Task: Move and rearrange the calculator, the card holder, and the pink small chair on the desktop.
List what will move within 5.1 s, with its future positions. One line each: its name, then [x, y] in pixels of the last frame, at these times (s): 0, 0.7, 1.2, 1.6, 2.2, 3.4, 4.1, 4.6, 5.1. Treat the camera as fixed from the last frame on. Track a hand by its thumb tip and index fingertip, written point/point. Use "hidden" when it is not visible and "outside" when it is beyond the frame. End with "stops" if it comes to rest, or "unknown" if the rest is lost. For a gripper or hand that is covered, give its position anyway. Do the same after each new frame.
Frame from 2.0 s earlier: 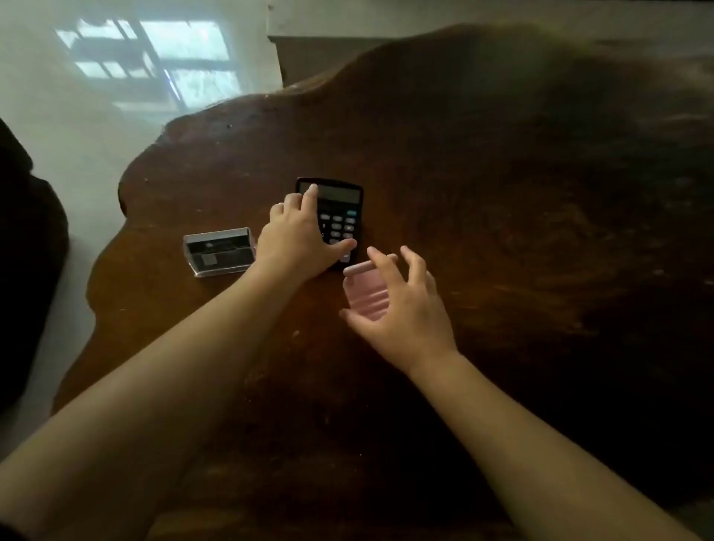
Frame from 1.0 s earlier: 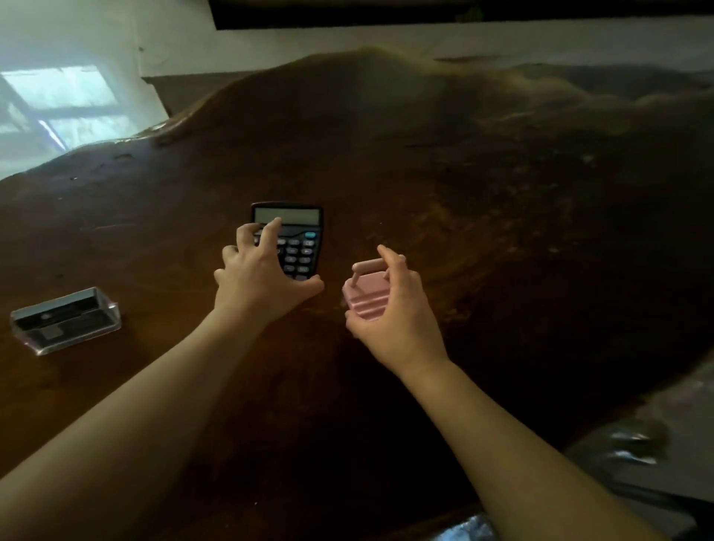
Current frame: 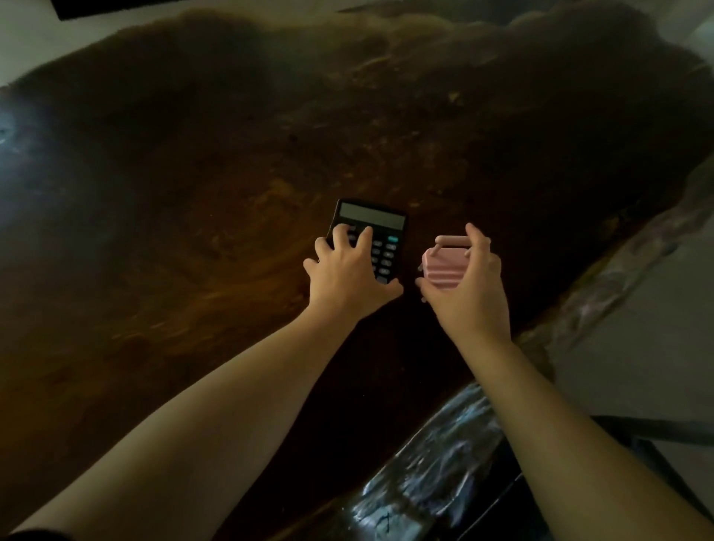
black calculator: [365, 243] [368, 260] stops
clear plastic card holder: outside outside outside outside outside [266, 258] [290, 263] [283, 258] [283, 258]
left hand: [401, 283]/[366, 228] [377, 295]/[341, 242] [126, 351]/[68, 310] outside outside [293, 277]/[244, 231] [310, 292]/[256, 226] [262, 515]/[222, 353] outside
right hand: [418, 281]/[472, 223] [405, 279]/[472, 227] [160, 367]/[184, 305] outside outside [314, 388]/[356, 321] [329, 397]/[369, 334] [361, 524]/[425, 419] outside

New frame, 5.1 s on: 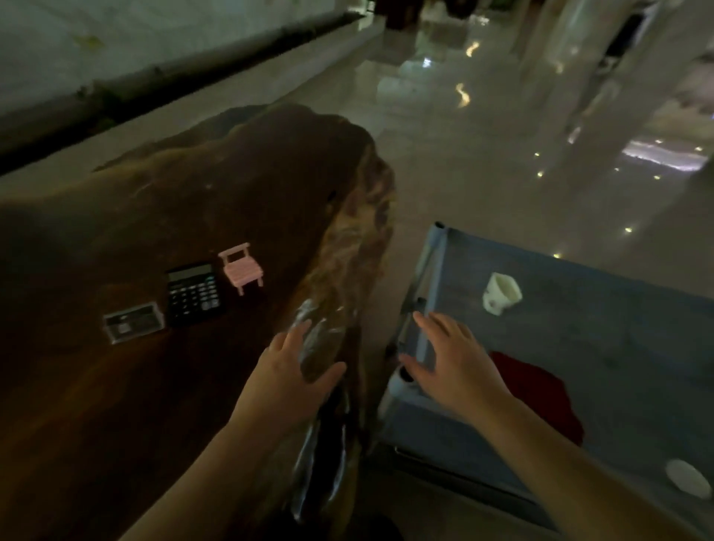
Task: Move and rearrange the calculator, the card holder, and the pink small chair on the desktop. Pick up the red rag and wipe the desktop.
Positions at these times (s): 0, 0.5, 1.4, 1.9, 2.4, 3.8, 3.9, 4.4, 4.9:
red rag: [535, 398] [535, 398] [481, 366] [244, 515] outside [79, 441] [78, 446] outside outside
left hand: [345, 365]/[310, 317] [517, 370]/[489, 354] [444, 353]/[447, 347] [172, 537]/[190, 490] outside outside outside outside outside
right hand: [400, 353]/[417, 309] [553, 391]/[558, 374] [491, 361]/[484, 351] [253, 478]/[241, 454] outside [70, 473]/[75, 427] [73, 476]/[72, 435] outside outside

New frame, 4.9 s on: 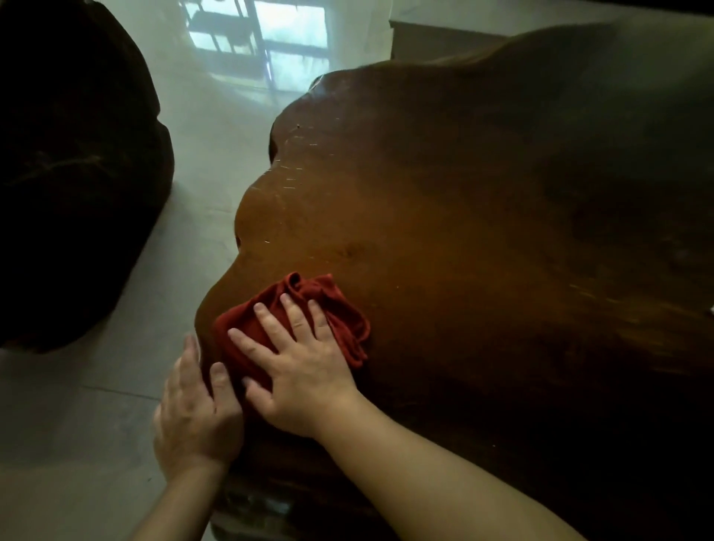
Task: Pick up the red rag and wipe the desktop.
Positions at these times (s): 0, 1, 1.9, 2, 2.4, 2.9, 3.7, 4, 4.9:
red rag: [290, 329] [628, 358] [477, 270] [429, 263] [275, 280] [369, 312] [675, 482] [660, 485] [296, 385]
left hand: [219, 363]/[190, 334] [401, 342]/[365, 282] [324, 327]/[277, 274] [294, 327]/[247, 276] [179, 341]/[147, 298] [303, 355]/[279, 298] [586, 492]/[551, 387] [530, 496]/[495, 399] [175, 422]/[150, 370]
right hand: [244, 380]/[236, 325] [609, 350]/[629, 315] [426, 266]/[445, 232] [375, 262]/[393, 225] [200, 309]/[212, 266] [325, 332]/[334, 286] [682, 511]/[689, 456] [651, 504]/[666, 451] [201, 431]/[225, 368]

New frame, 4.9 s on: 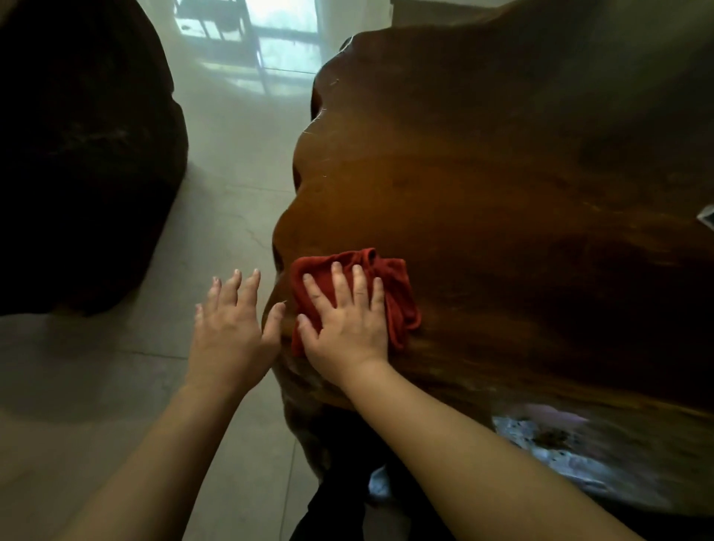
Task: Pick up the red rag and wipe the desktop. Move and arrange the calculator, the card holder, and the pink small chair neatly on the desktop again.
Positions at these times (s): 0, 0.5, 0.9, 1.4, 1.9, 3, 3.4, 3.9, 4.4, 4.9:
black calculator: outside outside outside outside outside outside outside outside [679, 200] [470, 178]
clear plastic card holder: [707, 216] [707, 216] [707, 216] [707, 216] [707, 216] [707, 216] [707, 216] outside [566, 181] [387, 175]
red rag: [353, 301] [365, 313] [500, 332] [541, 342] [547, 346] stops
left hand: [280, 303]/[252, 268] [332, 290]/[306, 252] [462, 297]/[436, 249] [540, 314]/[506, 263] [568, 313]/[530, 278] outside outside outside [578, 186]/[582, 165] [389, 183]/[390, 160]
right hand: [298, 313]/[308, 270] [331, 335]/[330, 291] [478, 333]/[486, 292] [549, 341]/[552, 303] [698, 340]/[705, 318] outside outside outside [674, 242]/[707, 155] [472, 224]/[472, 135]

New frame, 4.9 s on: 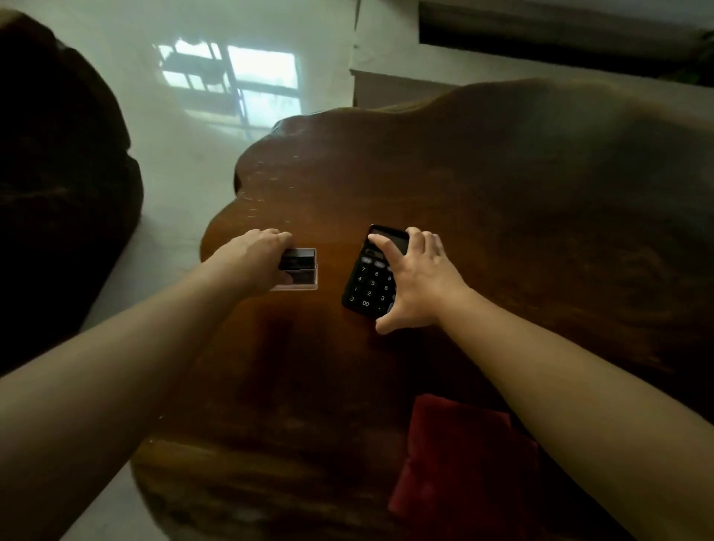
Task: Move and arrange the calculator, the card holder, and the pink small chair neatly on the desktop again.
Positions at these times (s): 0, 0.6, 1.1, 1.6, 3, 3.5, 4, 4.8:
small pink chair: outside outside outside outside [478, 271] [448, 270] stops
clear plastic card holder: [291, 269] [306, 268] [298, 267] stops
left hand: [290, 279]/[293, 254] [301, 277]/[313, 241] [446, 299]/[444, 244] [627, 371]/[623, 313] [380, 349]/[368, 295] [365, 356]/[353, 311] [439, 405]/[417, 358] [471, 447]/[456, 432]
right hand: [372, 328]/[374, 234] [371, 321]/[359, 225] [549, 309]/[572, 267] outside [461, 291]/[484, 272] [427, 304]/[454, 274] [529, 412]/[544, 392] [501, 453]/[506, 441]

